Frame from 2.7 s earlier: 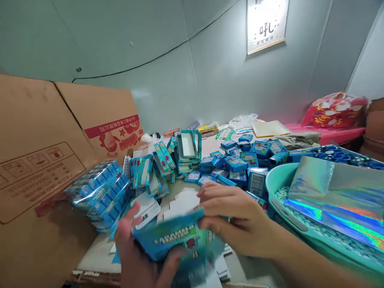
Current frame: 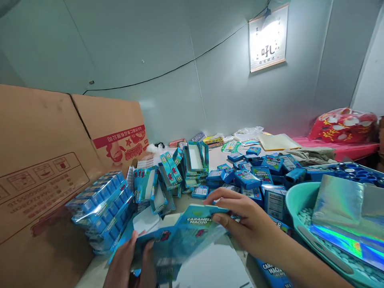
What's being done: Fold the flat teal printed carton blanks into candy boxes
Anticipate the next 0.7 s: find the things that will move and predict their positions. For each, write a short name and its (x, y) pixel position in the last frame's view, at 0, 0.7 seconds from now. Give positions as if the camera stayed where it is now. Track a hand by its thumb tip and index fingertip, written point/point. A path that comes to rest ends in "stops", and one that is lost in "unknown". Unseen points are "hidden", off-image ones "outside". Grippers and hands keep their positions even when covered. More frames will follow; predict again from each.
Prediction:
teal printed carton blank: (183, 238) (195, 230)
left hand: (152, 241)/(139, 229) (176, 223)/(152, 215)
right hand: (213, 214)/(213, 228) (222, 206)/(224, 221)

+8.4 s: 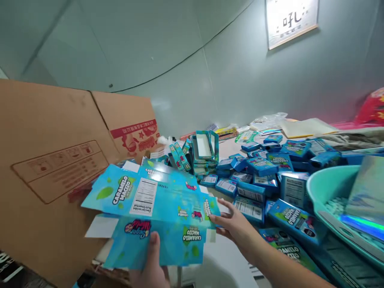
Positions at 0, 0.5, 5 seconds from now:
teal printed carton blank: (157, 206) (216, 240) (197, 275)
left hand: (155, 236)/(142, 233) (188, 233)/(145, 205) unknown
right hand: (210, 210)/(217, 197) (255, 214)/(231, 183) (211, 273)/(213, 272)

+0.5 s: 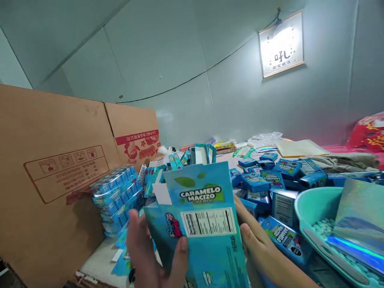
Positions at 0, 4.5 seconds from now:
teal printed carton blank: (201, 244) outside
right hand: (237, 222)/(220, 194) (197, 287)/(200, 286)

